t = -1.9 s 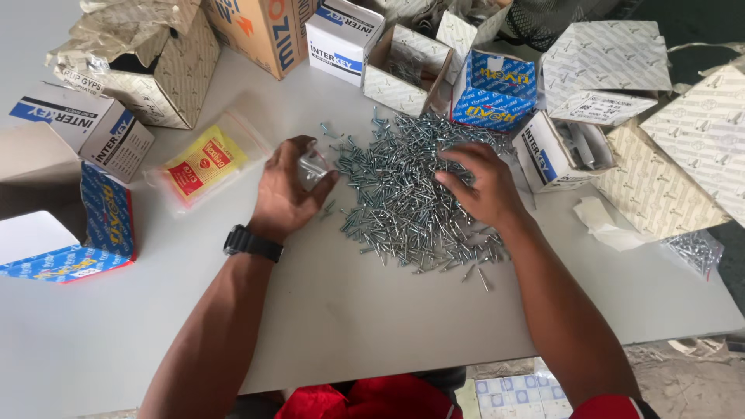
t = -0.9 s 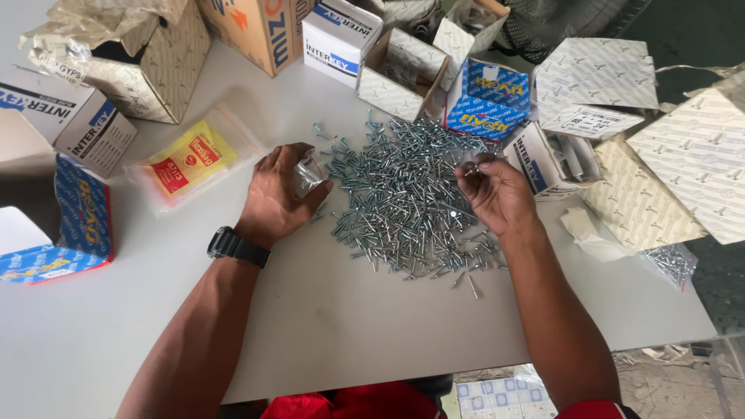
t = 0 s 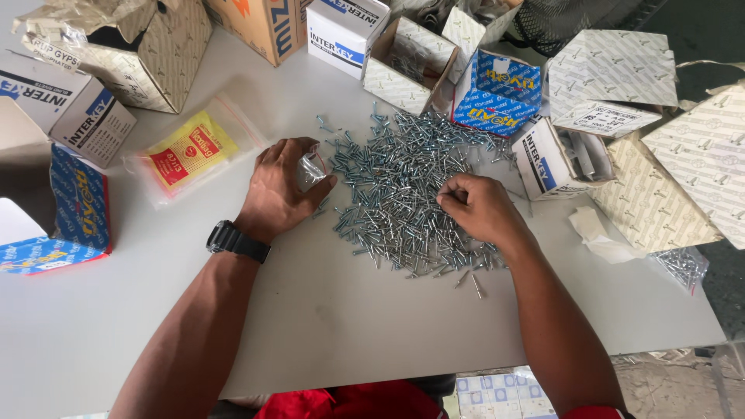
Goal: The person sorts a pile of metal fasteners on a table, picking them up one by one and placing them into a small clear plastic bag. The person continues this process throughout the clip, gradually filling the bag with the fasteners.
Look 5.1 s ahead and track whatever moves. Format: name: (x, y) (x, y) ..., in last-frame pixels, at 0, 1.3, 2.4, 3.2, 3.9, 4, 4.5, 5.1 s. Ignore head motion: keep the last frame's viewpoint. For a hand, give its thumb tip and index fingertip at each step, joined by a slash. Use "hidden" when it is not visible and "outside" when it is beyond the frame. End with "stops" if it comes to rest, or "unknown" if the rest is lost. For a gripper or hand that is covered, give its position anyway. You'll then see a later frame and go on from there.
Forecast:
right hand: (442, 200)/(443, 195) (450, 181)/(448, 173) (448, 186)/(451, 185) (496, 160)/(477, 165) (451, 190)/(448, 187) (457, 180)/(454, 181) (487, 160)/(465, 164) (465, 174)/(465, 194)

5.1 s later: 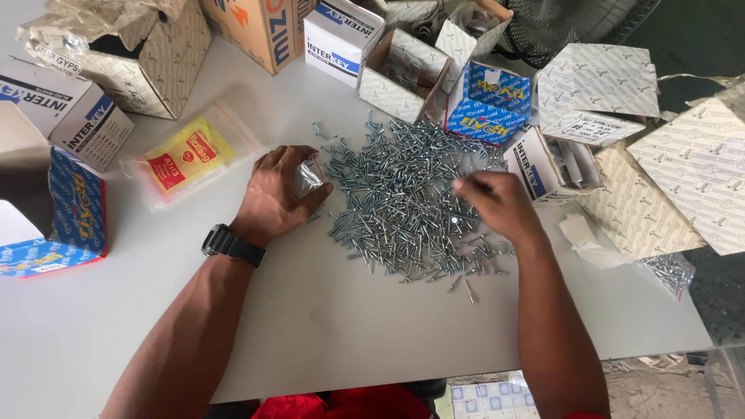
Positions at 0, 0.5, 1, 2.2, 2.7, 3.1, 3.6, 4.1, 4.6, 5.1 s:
handful of silver screws: hidden hidden hidden (448, 203) hidden hidden hidden (478, 183) (482, 189) (471, 181)
right hand: (458, 180)/(458, 200) (443, 202)/(444, 197) (444, 205)/(446, 201) (432, 201)/(435, 196) (432, 202)/(433, 192) (439, 199)/(436, 192) (446, 194)/(443, 195) (488, 175)/(472, 177) (488, 176)/(472, 184) (437, 200)/(439, 194)

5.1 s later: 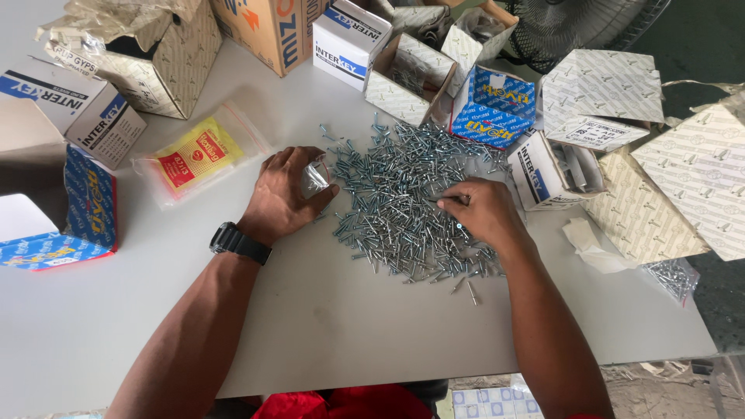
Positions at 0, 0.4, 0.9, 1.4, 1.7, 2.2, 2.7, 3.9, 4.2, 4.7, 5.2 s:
small clear plastic bag of screws: (315, 177) (315, 178) (323, 182) (316, 179) (314, 176) (316, 175) (314, 174) (281, 158) (269, 159) (186, 143) (273, 158)
handful of silver screws: (474, 184) (465, 177) (453, 168) (328, 152) (326, 158) (334, 156) (311, 172) hidden hidden hidden hidden
left hand: (335, 190)/(322, 156) (334, 190)/(320, 158) (345, 200)/(328, 157) (342, 197)/(314, 163) (339, 191)/(310, 165) (336, 192)/(314, 160) (334, 189)/(312, 160) (305, 162)/(286, 142) (296, 158)/(277, 138) (208, 128)/(180, 121) (303, 169)/(277, 133)
right hand: (441, 202)/(442, 197) (443, 201)/(444, 195) (471, 146)/(446, 154) (346, 106)/(328, 118) (340, 118)/(321, 113) (347, 125)/(337, 109) (340, 121)/(309, 109) (336, 201)/(340, 193) (334, 201)/(333, 190) (254, 168)/(253, 168) (350, 171)/(344, 161)

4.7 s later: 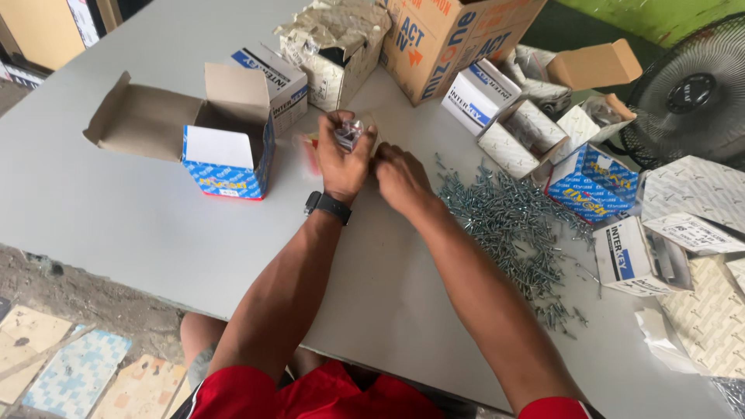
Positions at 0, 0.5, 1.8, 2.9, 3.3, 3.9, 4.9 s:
small clear plastic bag of screws: (348, 135) (412, 166) (437, 205) stops
handful of silver screws: hidden hidden (496, 249) (525, 243) hidden hidden hidden
left hand: (369, 129)/(351, 117) (433, 183)/(422, 148) (450, 224)/(453, 185) (448, 227)/(450, 191) stops
right hand: (380, 170)/(377, 170) (466, 197)/(463, 187) (500, 235)/(495, 233) (533, 229)/(522, 231) (476, 256)/(478, 245) (479, 258)/(480, 251) (488, 254)/(491, 246)

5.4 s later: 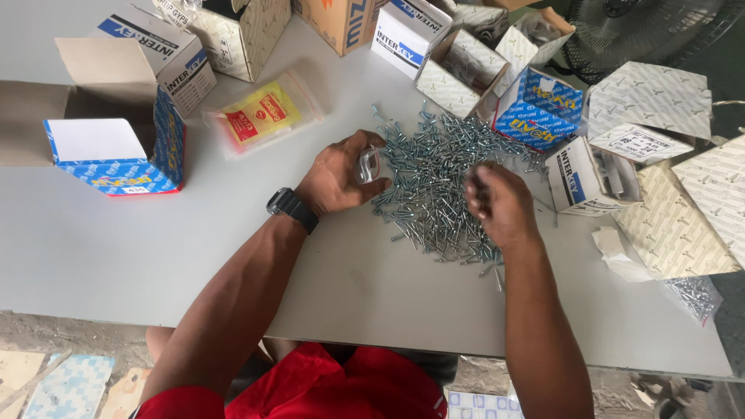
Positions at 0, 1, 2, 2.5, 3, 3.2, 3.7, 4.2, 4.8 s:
handful of silver screws: (480, 194) hidden hidden (466, 192) (452, 194) (455, 193) (465, 191) (475, 188) (405, 146)
right hand: (481, 169)/(472, 174) (453, 188)/(453, 189) (427, 201)/(430, 198) (475, 175)/(463, 180) (443, 204)/(435, 190) (422, 207)/(424, 195) (428, 205)/(430, 199) (483, 171)/(469, 181) (425, 109)/(409, 110)

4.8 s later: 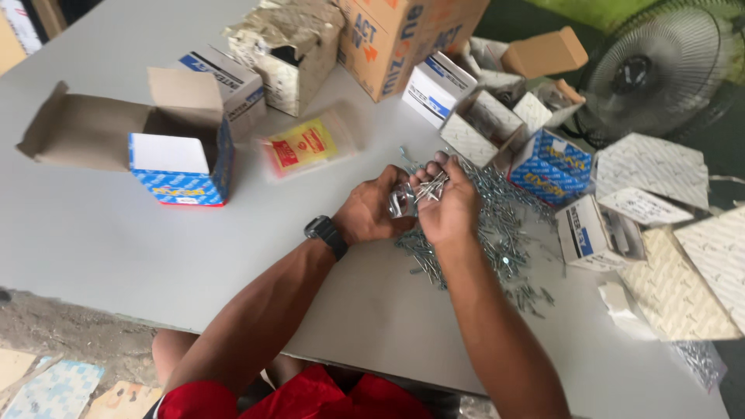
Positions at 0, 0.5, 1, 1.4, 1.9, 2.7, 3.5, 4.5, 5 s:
small clear plastic bag of screws: (402, 201) (398, 191) (384, 183) (398, 195) stops
handful of silver screws: (432, 187) (415, 185) hidden hidden hidden hidden hidden hidden hidden
handful of silver screws: hidden hidden hidden hidden hidden (475, 230) (492, 227) stops
left hand: (413, 227)/(404, 185) (412, 211)/(397, 178) (410, 201)/(394, 172) (416, 217)/(408, 184) (415, 221)/(412, 186) stops
right hand: (453, 156)/(439, 156) (429, 164)/(431, 145) (457, 169)/(453, 160) (431, 240)/(427, 227) (448, 232)/(445, 229) (454, 237)/(462, 221) (468, 216)/(470, 223) (448, 238)/(448, 232) (496, 217)/(488, 218)

